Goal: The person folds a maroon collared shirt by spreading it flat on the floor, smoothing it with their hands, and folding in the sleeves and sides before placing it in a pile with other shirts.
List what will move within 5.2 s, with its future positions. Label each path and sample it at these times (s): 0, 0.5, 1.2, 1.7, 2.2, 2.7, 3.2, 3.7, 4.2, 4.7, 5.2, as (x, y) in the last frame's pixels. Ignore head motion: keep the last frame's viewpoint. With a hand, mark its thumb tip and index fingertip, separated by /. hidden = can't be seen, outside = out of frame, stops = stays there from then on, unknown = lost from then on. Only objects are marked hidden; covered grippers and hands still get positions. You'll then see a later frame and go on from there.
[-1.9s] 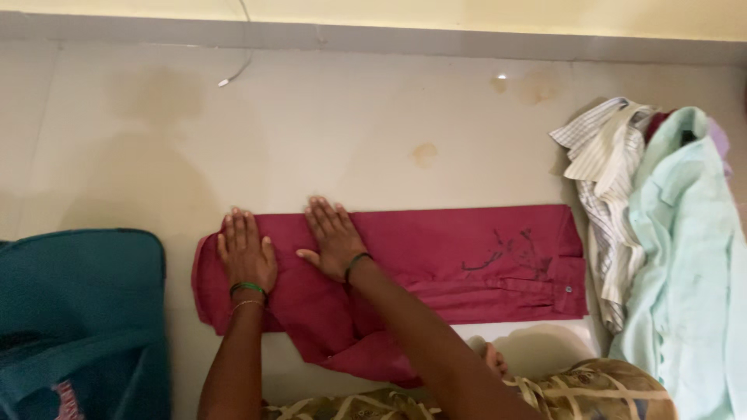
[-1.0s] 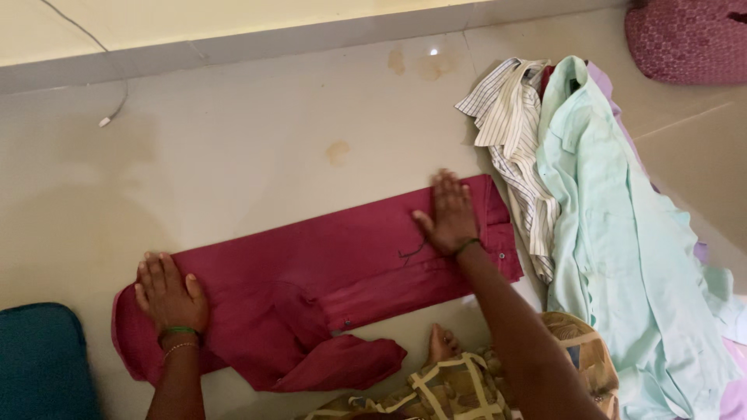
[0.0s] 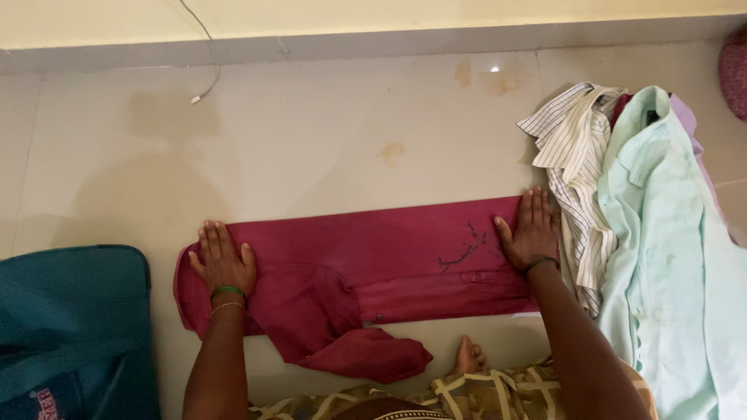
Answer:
maroon collared shirt: (362, 272) (362, 272) (362, 272) (362, 272) (362, 272) (366, 309) (356, 393) (359, 351) outside outside outside
left hand: (244, 245)/(217, 222) (245, 244)/(215, 224) (286, 237)/(271, 212) (243, 228)/(218, 207) (275, 278)/(238, 257) (313, 360)/(313, 338) outside/(320, 393) outside/(321, 381) outside outside outside
right hand: (496, 217)/(531, 188) (496, 222)/(530, 194) (495, 217)/(527, 188) (499, 220)/(531, 191) (463, 247)/(497, 214) (410, 374)/(413, 340) outside (351, 370)/(373, 332) outside outside outside

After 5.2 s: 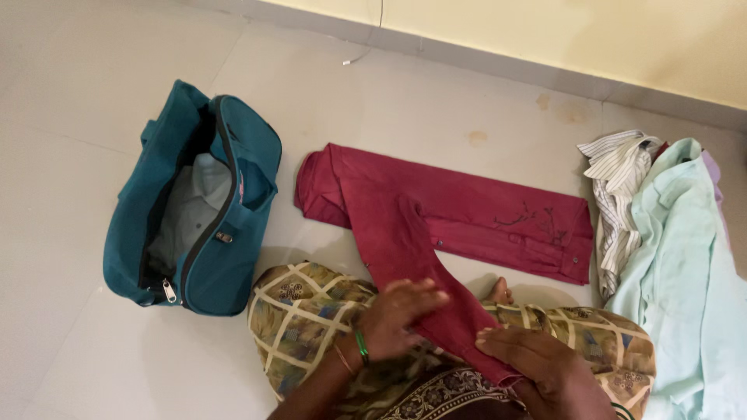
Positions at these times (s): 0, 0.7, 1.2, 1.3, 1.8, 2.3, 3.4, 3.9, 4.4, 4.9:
maroon collared shirt: (430, 222) (434, 204) (431, 196) (436, 201) (425, 211) (424, 210) (420, 209) (420, 210) (423, 213) (422, 206)
left hand: (429, 344)/(447, 300) (350, 228)/(376, 203) (328, 212)/(345, 209) (331, 212)/(341, 209) (335, 192)/(338, 188) (342, 172)/(344, 165) (354, 173)/(352, 175) (358, 166)/(349, 171) (354, 169)/(350, 171) (351, 171)/(353, 165)
right hand: (501, 377)/(482, 340) (522, 315)/(502, 297) (592, 251)/(582, 260) (598, 213)/(585, 216) (554, 211)/(553, 215) (557, 211)/(559, 214) (559, 210)/(564, 214) (558, 213)/(564, 216) (434, 233)/(439, 221) (410, 244)/(411, 239)

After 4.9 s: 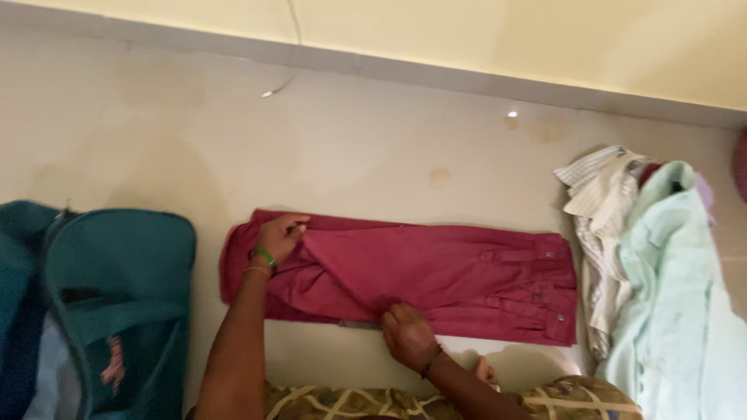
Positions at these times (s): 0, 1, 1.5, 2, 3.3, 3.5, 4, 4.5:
maroon collared shirt: (398, 276) (415, 288) (428, 285) (427, 281) (413, 277) stops
left hand: (304, 228)/(307, 218) (381, 315)/(382, 306) (375, 315)/(382, 311) (392, 301)/(392, 291) (358, 259)/(336, 232) (443, 279)/(431, 246) (346, 253)/(330, 225) (378, 256)/(357, 227)
right hand: (387, 330)/(389, 326) (549, 275)/(546, 267) (567, 284)/(559, 279) (551, 278)/(548, 262) (496, 262)/(519, 237) stops

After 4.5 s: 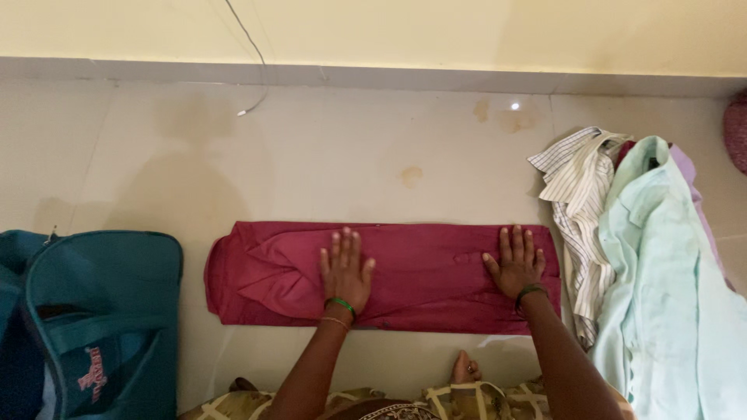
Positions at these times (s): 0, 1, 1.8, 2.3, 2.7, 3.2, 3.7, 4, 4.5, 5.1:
left hand: (364, 257)/(344, 231) (338, 260)/(316, 238) (335, 260)/(315, 239) (335, 259)/(315, 237) (336, 255)/(316, 232) (444, 261)/(440, 233) (371, 248)/(352, 222) (317, 243)/(296, 221) (399, 257)/(377, 232) (381, 284)/(368, 255)
right hand: (485, 256)/(506, 228) (402, 254)/(420, 225) (439, 261)/(458, 229) (489, 250)/(527, 235) (487, 249)/(524, 234) (485, 248)/(519, 231) stops

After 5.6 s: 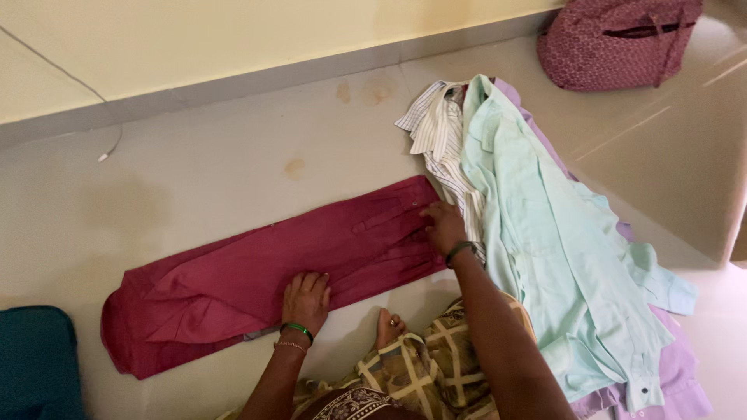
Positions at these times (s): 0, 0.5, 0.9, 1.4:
right hand: (431, 229)/(424, 214) (431, 215)/(426, 215) (442, 219)/(431, 216) (442, 219)/(431, 212)

